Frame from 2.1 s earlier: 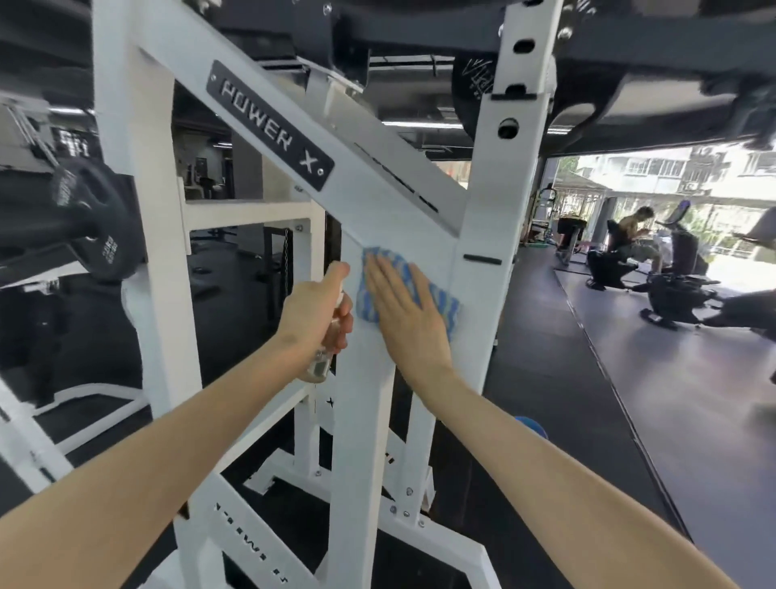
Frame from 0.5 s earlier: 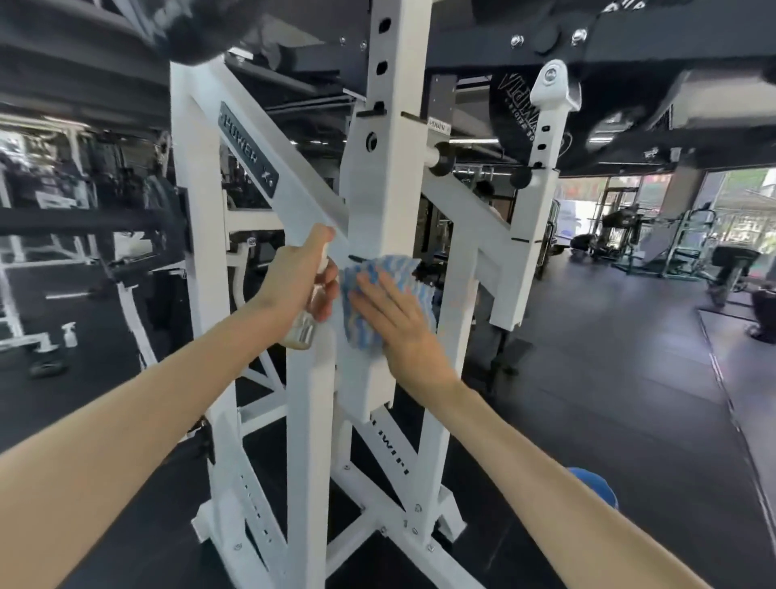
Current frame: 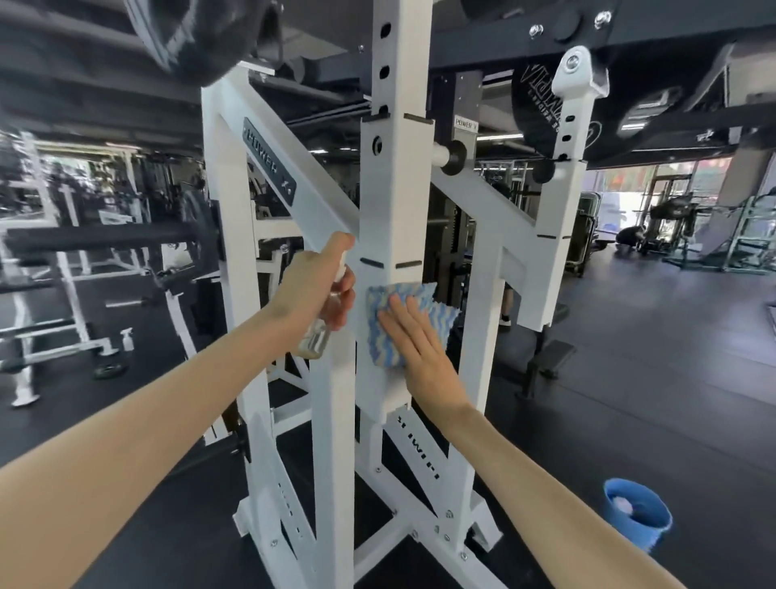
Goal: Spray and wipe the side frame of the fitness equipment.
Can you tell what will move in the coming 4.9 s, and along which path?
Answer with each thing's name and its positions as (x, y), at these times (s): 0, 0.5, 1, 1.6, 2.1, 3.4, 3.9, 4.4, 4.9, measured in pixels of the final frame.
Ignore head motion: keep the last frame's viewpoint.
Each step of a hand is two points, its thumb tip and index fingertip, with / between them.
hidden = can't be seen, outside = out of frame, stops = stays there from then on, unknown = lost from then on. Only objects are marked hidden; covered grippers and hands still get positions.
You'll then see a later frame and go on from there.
blue and white striped cloth: (407, 322) (412, 316) (443, 215) (455, 92) (467, 9) outside outside outside outside
small clear spray bottle: (320, 318) (368, 316) (384, 300) (402, 233) (441, 181) (457, 123) (466, 111) outside outside
left hand: (352, 239)/(342, 283) (376, 235)/(383, 284) (393, 216)/(401, 263) (408, 147)/(419, 189) (454, 79)/(462, 122) (467, 22)/(473, 81) (476, 7)/(479, 65) outside outside
right hand: (422, 350)/(382, 308) (434, 327)/(391, 311) (449, 256)/(449, 202) (451, 128)/(466, 73) (467, 53)/(458, 16) outside outside outside outside

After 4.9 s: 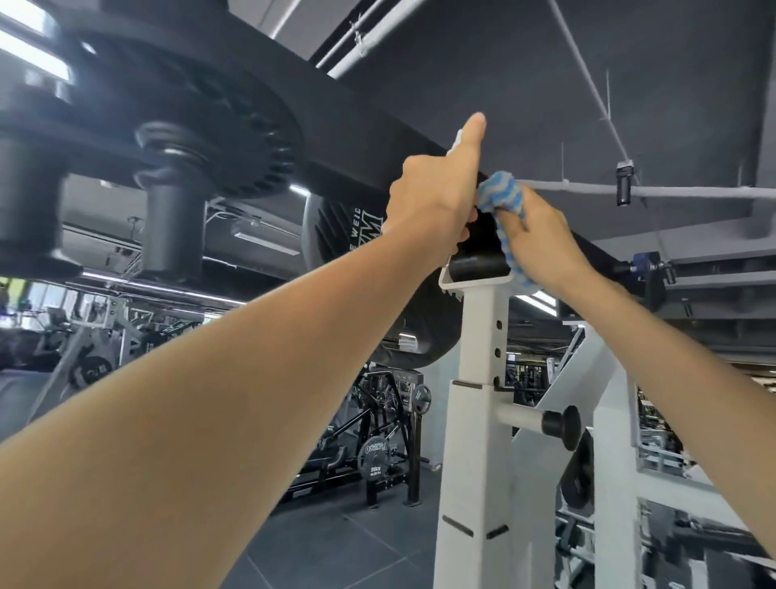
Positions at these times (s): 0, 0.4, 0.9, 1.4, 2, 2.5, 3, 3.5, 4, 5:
blue and white striped cloth: (503, 213) (506, 204) (491, 163) (433, 158) (281, 81) (325, 109) (368, 144) outside (195, 82) (6, 168)
small clear spray bottle: (451, 188) (442, 185) (403, 187) (349, 313) (301, 369) (272, 370) (322, 365) (269, 405) (199, 461) outside
left hand: (482, 107)/(473, 186) (459, 114)/(458, 176) (416, 106)/(421, 177) (403, 190)/(394, 275) (378, 244)/(349, 335) (348, 246)/(322, 332) (389, 247)/(366, 332) (347, 278)/(322, 370) (293, 315)/(260, 420) outside
right hand: (502, 204)/(487, 198) (504, 195)/(494, 189) (489, 152)/(487, 150) (415, 149)/(437, 138) (308, 128)/(226, 33) (355, 148)/(281, 70) (371, 155)/(342, 119) outside (165, 21)/(134, 1) outside

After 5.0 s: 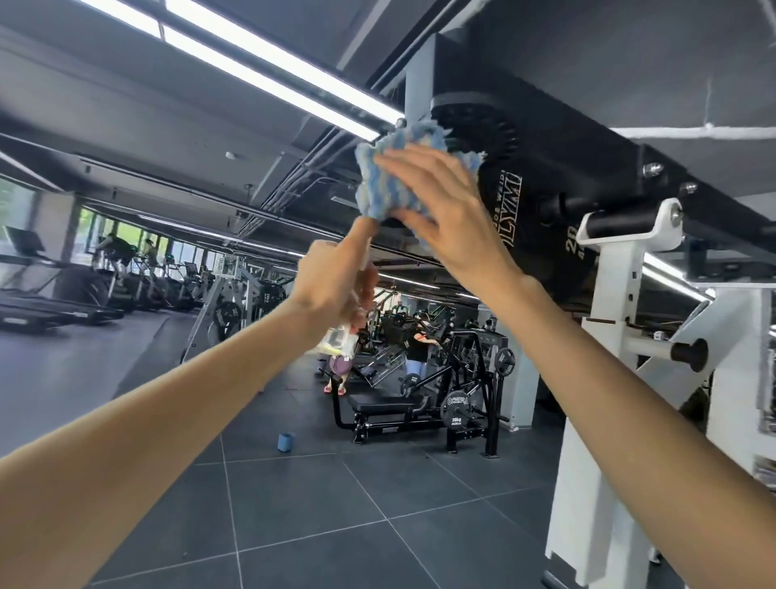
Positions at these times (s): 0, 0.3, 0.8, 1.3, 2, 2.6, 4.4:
blue and white striped cloth: (400, 172) (452, 206) (496, 217) (467, 237) (493, 224) (597, 186) (729, 216)
small clear spray bottle: (344, 321) (327, 321) (357, 321) (371, 332) (392, 342) (481, 321) (635, 304)
left hand: (377, 224)/(376, 285) (363, 238)/(361, 291) (396, 241)/(392, 292) (414, 256)/(406, 305) (438, 278)/(431, 325) (525, 254)/(512, 297) (689, 238)/(678, 279)
right hand: (393, 202)/(392, 149) (446, 209)/(460, 180) (504, 216)/(503, 197) (471, 242)/(478, 203) (498, 219)/(494, 213) (601, 186)/(622, 165) (752, 203)/(742, 207)

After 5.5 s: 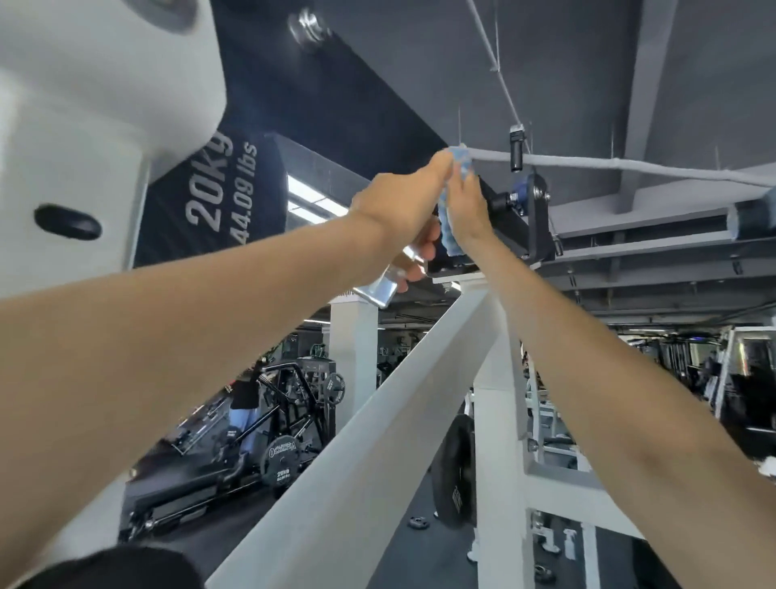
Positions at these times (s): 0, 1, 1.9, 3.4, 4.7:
blue and white striped cloth: (451, 200) (495, 194) (432, 165) (532, 228) (492, 263)
small clear spray bottle: (394, 270) (391, 208) (339, 281) (436, 314) (415, 305)
left hand: (450, 162)/(438, 231) (454, 82)/(439, 146) (392, 203)/(386, 235) (485, 248)/(469, 292) (469, 238)/(449, 282)
right hand: (456, 151)/(445, 168) (505, 160)/(490, 171) (433, 157)/(436, 139) (525, 210)/(535, 209) (450, 293)/(454, 283)

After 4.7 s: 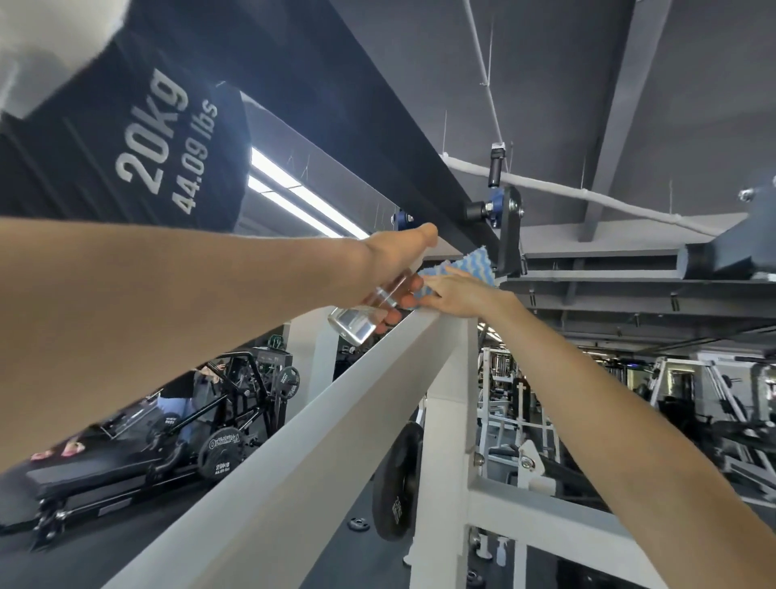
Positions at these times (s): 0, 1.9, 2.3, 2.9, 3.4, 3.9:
blue and white striped cloth: (461, 271) (403, 375) (391, 373) (309, 409) (186, 552) (364, 400)
small clear spray bottle: (373, 305) hidden hidden (246, 319) (222, 331) (274, 343)
right hand: (415, 297)/(420, 287) (380, 322)/(368, 347) (359, 318)/(359, 364) (266, 401)/(294, 416) (79, 584)/(163, 557) (363, 364)/(364, 338)

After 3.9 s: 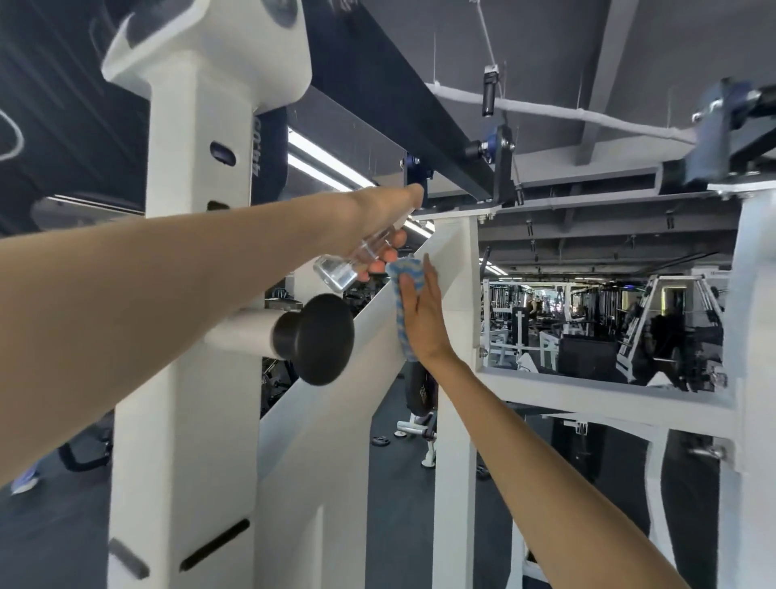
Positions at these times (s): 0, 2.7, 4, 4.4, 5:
blue and white striped cloth: (405, 298) (453, 298) hidden hidden (564, 326)
small clear spray bottle: (360, 254) hidden hidden hidden (517, 388)
right hand: (403, 273)/(400, 256) (461, 302)/(449, 295) unknown

